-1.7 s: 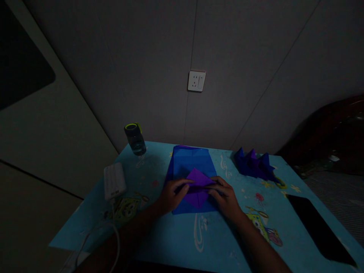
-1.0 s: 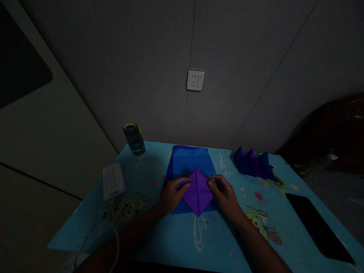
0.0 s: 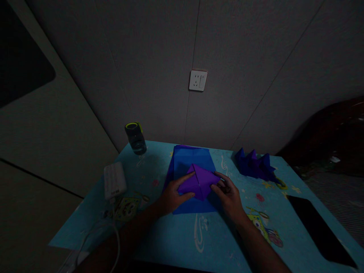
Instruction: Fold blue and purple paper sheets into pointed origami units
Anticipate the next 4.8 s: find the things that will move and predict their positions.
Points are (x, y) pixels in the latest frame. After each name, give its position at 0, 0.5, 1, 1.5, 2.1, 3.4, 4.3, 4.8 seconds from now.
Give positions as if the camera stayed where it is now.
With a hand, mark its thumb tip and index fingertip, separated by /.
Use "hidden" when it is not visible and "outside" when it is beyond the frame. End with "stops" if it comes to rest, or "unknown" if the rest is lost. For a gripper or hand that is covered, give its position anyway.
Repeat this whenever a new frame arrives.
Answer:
purple origami paper boat: (199, 182) (198, 183) (196, 186) (193, 180) (195, 186) (198, 183) (197, 191) (197, 197)
left hand: (194, 195)/(193, 173) (192, 191)/(188, 168) (189, 184)/(184, 186) (187, 180)/(181, 165) (191, 186)/(194, 182) (189, 185)/(193, 173) (197, 195)/(195, 194) (193, 193)/(192, 183)
right hand: (211, 185)/(212, 174) (208, 190)/(207, 178) (208, 189)/(209, 194) (206, 186)/(203, 196) (200, 188)/(194, 184) (211, 185)/(206, 183) (200, 194)/(197, 183) (203, 189)/(202, 189)

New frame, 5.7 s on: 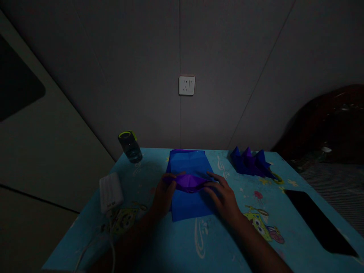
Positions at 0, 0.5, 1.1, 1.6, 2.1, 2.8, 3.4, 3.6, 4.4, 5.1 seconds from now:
purple origami paper boat: (190, 183) (192, 191) (192, 189) (192, 190) (185, 182) (185, 181) (196, 194) (194, 192) (190, 192) (186, 185)
left hand: (176, 182)/(174, 179) (187, 194)/(188, 193) (191, 193)/(192, 196) (189, 189)/(191, 192) (179, 179)/(181, 181) (183, 181)/(180, 170) (187, 189)/(189, 181) (189, 190)/(191, 180) (185, 186)/(187, 180) (182, 182)/(179, 171)
right hand: (206, 190)/(204, 187) (198, 198)/(196, 193) (201, 191)/(199, 191) (201, 191)/(200, 197) (202, 190)/(198, 201) (194, 201)/(190, 188) (200, 187)/(197, 195) (197, 193)/(201, 180) (195, 195)/(194, 197) (185, 215)/(187, 204)

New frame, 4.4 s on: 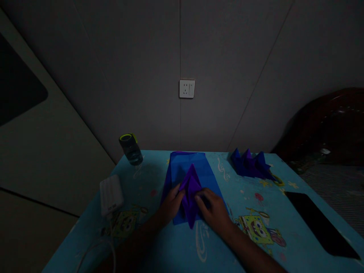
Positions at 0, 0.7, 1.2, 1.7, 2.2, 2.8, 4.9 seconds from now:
purple origami paper boat: (191, 194) (187, 187) (210, 162) (227, 163) stops
light blue paper sheet: (185, 169) (185, 169) (185, 169) (185, 169) (185, 169) (195, 187) (197, 198)
left hand: (185, 188)/(188, 182) (183, 185)/(180, 174) (185, 187)/(182, 176) (185, 190)/(189, 187) (177, 184)/(179, 179) (176, 181)/(174, 173) (178, 184)/(177, 176)
right hand: (196, 197)/(195, 200) (186, 218)/(188, 207) (219, 180)/(215, 178) (232, 174)/(231, 173) (230, 175)/(229, 170) (215, 182)/(213, 179) (220, 183)/(218, 190)

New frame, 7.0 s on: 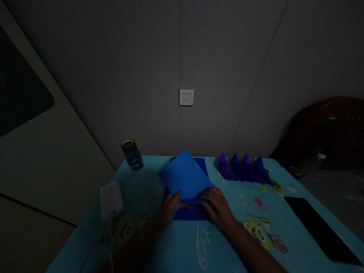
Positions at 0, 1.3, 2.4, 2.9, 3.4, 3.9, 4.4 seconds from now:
light blue paper sheet: (186, 180) (195, 209) (188, 206) (191, 201) stops
right hand: (202, 203)/(198, 200) (207, 197)/(202, 189) (199, 230)/(192, 196) (198, 215)/(195, 199) (203, 197)/(203, 196) (198, 198)/(199, 190) (206, 197)/(209, 186)

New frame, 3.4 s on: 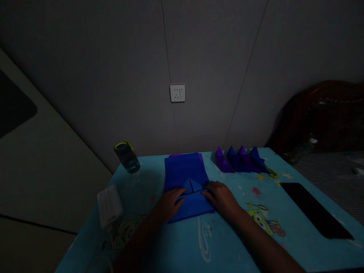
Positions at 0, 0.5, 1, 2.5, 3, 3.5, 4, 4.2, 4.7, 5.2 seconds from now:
light blue paper sheet: (192, 197) (191, 198) (193, 196) (194, 181) (192, 183) (194, 181) (195, 181) stops
left hand: (184, 199)/(189, 192) (182, 198)/(189, 190) (184, 200)/(187, 184) (174, 185)/(174, 181) (170, 184)/(169, 179) (175, 184)/(176, 184) (175, 184)/(175, 182) (177, 186)/(177, 182) (175, 183)/(176, 178) (174, 184)/(173, 183)
right hand: (202, 192)/(202, 191) (198, 193)/(197, 185) (205, 192)/(207, 181) (212, 178)/(213, 172) (208, 183)/(210, 191) (213, 178)/(213, 186) (212, 180)/(212, 180) (213, 179)/(212, 180) stops

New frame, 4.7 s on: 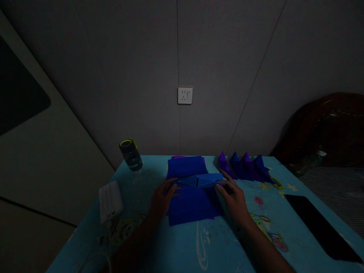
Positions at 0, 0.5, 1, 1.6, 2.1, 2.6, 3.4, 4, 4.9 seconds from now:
light blue paper sheet: (197, 181) (197, 182) (194, 179) (190, 179) (189, 182) (191, 185) (187, 194) (194, 208) (195, 203)
left hand: (177, 185)/(177, 180) (176, 186)/(174, 185) (173, 184)/(168, 175) (171, 182)/(169, 181) (174, 189)/(177, 183) (195, 207)/(200, 195) (182, 190)/(184, 184) (189, 200)/(195, 198) (186, 194)/(188, 184)
right hand: (216, 185)/(214, 184) (218, 186)/(216, 186) (214, 184)/(220, 175) (207, 191)/(206, 184) (209, 192)/(205, 183) (201, 196)/(195, 192) (202, 203)/(200, 183) (201, 202)/(198, 205) (203, 193)/(204, 184)

